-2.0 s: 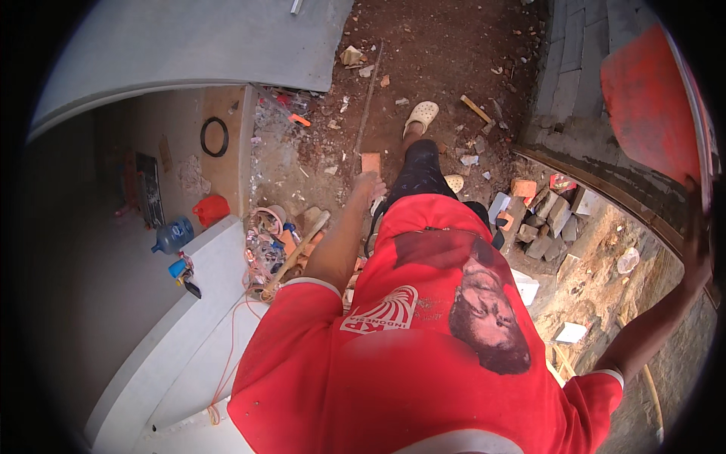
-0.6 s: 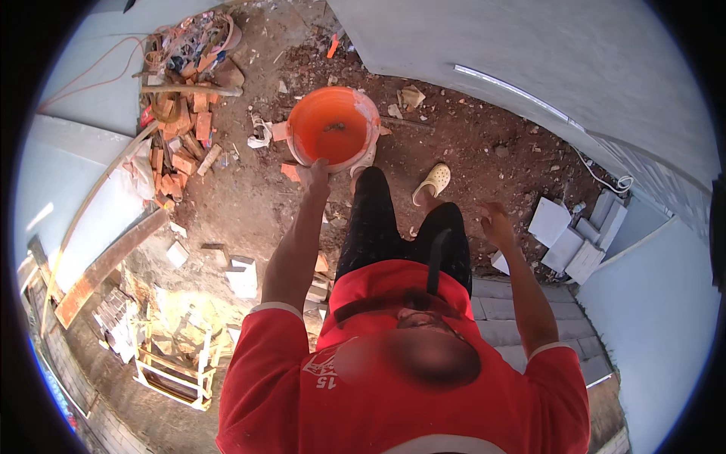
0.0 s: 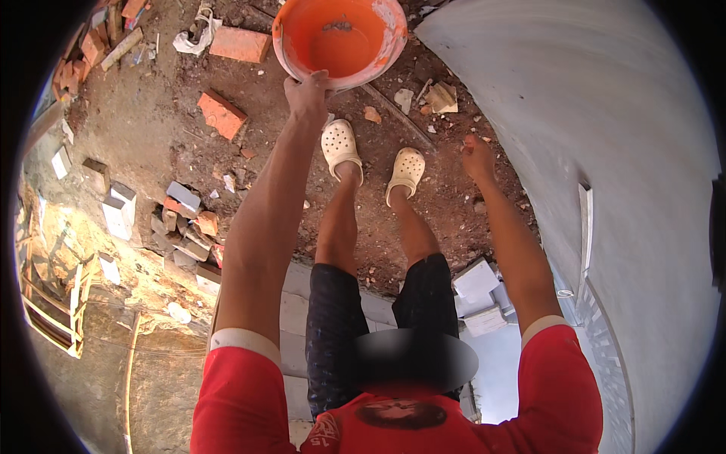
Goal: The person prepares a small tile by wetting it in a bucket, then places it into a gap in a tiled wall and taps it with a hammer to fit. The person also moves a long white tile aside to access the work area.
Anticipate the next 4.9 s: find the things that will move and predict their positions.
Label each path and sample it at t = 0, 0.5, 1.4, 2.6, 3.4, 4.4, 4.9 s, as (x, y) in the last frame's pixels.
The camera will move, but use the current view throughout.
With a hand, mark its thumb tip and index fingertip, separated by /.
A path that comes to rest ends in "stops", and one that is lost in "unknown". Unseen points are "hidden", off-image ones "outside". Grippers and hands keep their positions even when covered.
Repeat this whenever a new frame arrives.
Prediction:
orange plastic bucket: (339, 36) (336, 22) stops
small square wooden tile: (441, 99) (433, 107) (429, 187) (371, 218) (378, 235) (186, 242) (63, 188)
left hand: (325, 73)/(311, 72) (393, 147)/(381, 142) (452, 218)/(422, 168) (375, 227)/(371, 188) (375, 240)/(381, 225) (189, 236)/(200, 216) (74, 187)/(93, 148)
right hand: (463, 147)/(466, 138) (442, 112)/(452, 104) (441, 201)/(444, 175) (422, 209)/(424, 179) (391, 229)/(397, 202) (215, 212)/(226, 187) (87, 149)/(78, 136)

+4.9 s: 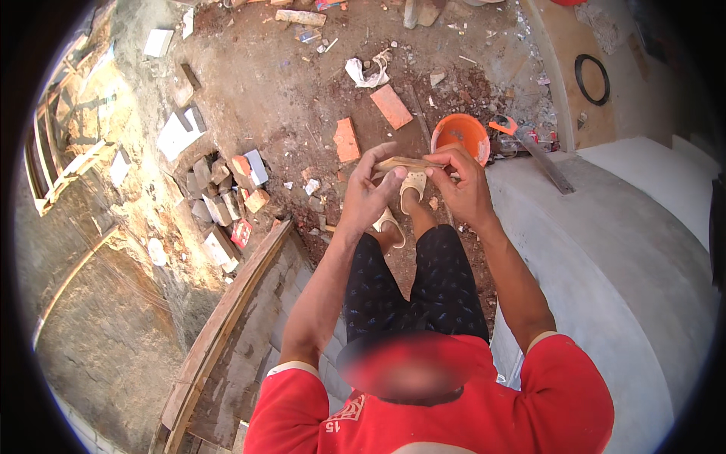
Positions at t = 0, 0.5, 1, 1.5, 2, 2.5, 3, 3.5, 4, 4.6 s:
small square wooden tile: (406, 166) (378, 105) (350, 75) (392, 3) (377, 48) (347, 145) (397, 127) (395, 135) (345, 250) (308, 302)
steel claw hammer with black grip: hidden hidden hidden hidden hidden hidden outside outside outside (411, 67)
left hand: (400, 167)/(394, 149) (359, 119)/(335, 85) (328, 72)/(326, 65) outside/(371, 2) (355, 49)/(359, 59) (335, 159)/(335, 157) (392, 130)/(381, 132) (394, 138)/(383, 144) (349, 259)/(347, 261) (315, 310)/(312, 310)
right hand: (431, 171)/(429, 160) (413, 137)/(419, 99) (392, 80)/(398, 54) (424, 8)/(415, 12) (405, 34)/(395, 42) (383, 98)/(358, 83) outside outside outside (390, 61)/(399, 65)

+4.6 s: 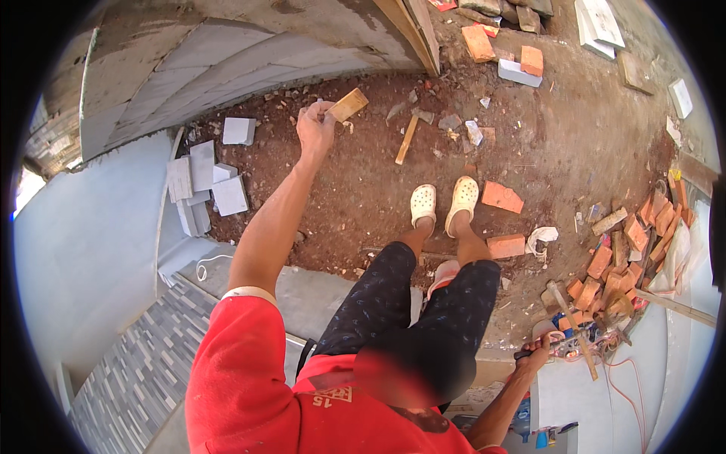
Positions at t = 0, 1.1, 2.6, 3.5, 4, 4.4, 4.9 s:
small square wooden tile: (347, 104) (357, 45) (353, 39) (344, 25) (343, 25) (340, 17) (347, 18)
steel claw hammer with black grip: (538, 347) (433, 85) (454, 114) (454, 121) (453, 121) (454, 125) (452, 137)
left hand: (331, 114)/(331, 106) (344, 48)/(336, 47) (356, 43)/(342, 41) (340, 34)/(332, 34) (336, 34)/(331, 32) (335, 28)/(331, 27) (340, 32)/(336, 30)
right hand: (548, 333)/(543, 338) (427, 108)/(432, 112) (450, 132)/(461, 133) (447, 139)/(456, 141) (445, 136)/(455, 136) (445, 146)/(452, 144) (467, 170)/(474, 169)

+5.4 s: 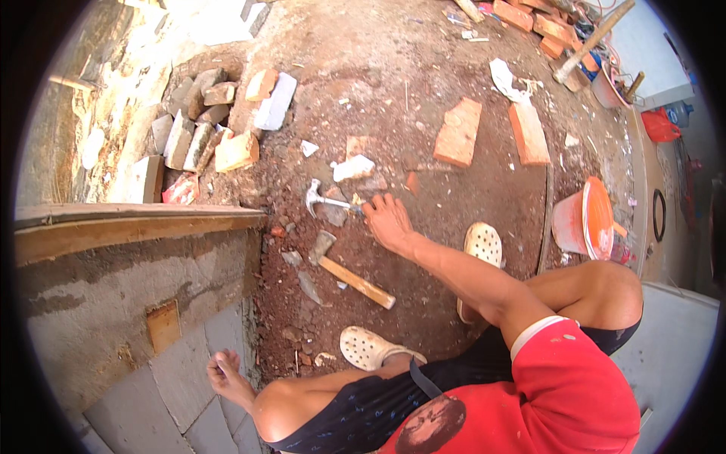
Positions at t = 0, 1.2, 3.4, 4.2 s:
steel claw hammer with black grip: (337, 203) (657, 226) (666, 198) (660, 184)
left hand: (216, 354)/(221, 355) (387, 116)/(361, 164) (619, 123)/(613, 121) (634, 121)/(632, 120)
right hand: (368, 225)/(369, 213) (651, 250)/(647, 256) (682, 183)/(682, 185) (677, 165)/(677, 162)

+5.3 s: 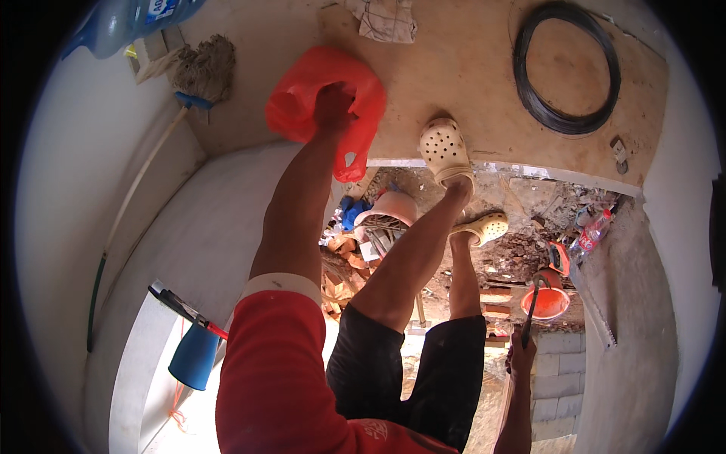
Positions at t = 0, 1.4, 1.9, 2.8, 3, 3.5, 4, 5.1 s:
steel claw hammer with black grip: (531, 309) (468, 370) (412, 359) (475, 354) (502, 356) (529, 351) (533, 377) (534, 348)
small metal nail: hidden (544, 410) (528, 414) (579, 406) (586, 406) (588, 389) (561, 378) (534, 366)
left hand: (350, 102)/(350, 82) (535, 415)/(550, 403) (525, 417)/(530, 411) (575, 407)/(579, 404) (582, 407)/(586, 404) (585, 389)/(587, 388) (559, 378)/(559, 377) (533, 366)/(534, 365)
right hand: (516, 333)/(515, 338) (458, 371)/(449, 369) (407, 360)/(400, 356) (479, 352)/(477, 352) (503, 356)/(501, 354) (531, 353)/(529, 351) (540, 377)/(540, 374) (543, 345)/(544, 341)

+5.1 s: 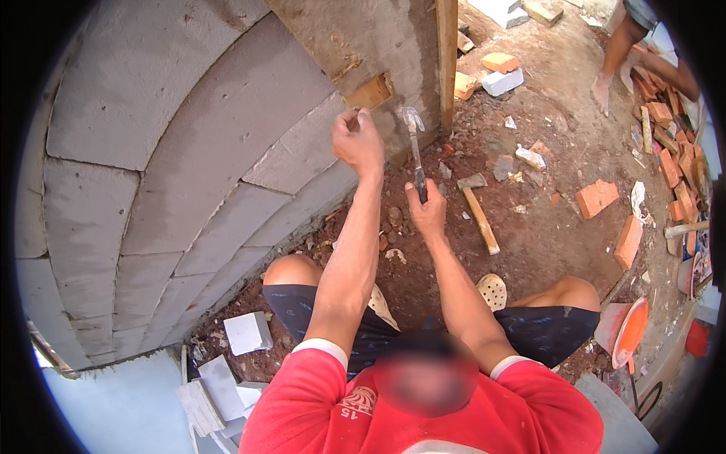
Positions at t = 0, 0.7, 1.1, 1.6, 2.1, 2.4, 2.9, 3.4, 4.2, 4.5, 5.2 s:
steel claw hammer with black grip: (415, 153) (402, 139) (394, 136) (389, 137) (388, 135) (387, 136) (384, 137) (389, 139) (404, 142) stops
small metal nail: (355, 111) (352, 116) (353, 114) (356, 115) (355, 105) (358, 106) (361, 100) stops
left hand: (362, 112)/(357, 115) (358, 116)/(353, 116) (358, 114)/(353, 114) (361, 116)/(356, 116) (359, 106)/(354, 102) (361, 107)/(356, 103) (360, 103)/(358, 100) (363, 100)/(362, 99) stops
right hand: (411, 184)/(416, 193) (405, 173)/(403, 187) (399, 172)/(397, 185) (393, 172)/(392, 184) (394, 172)/(395, 187) (393, 172)/(396, 185) (391, 173)/(388, 182) (393, 175)/(397, 187) (406, 171)/(409, 171) stops

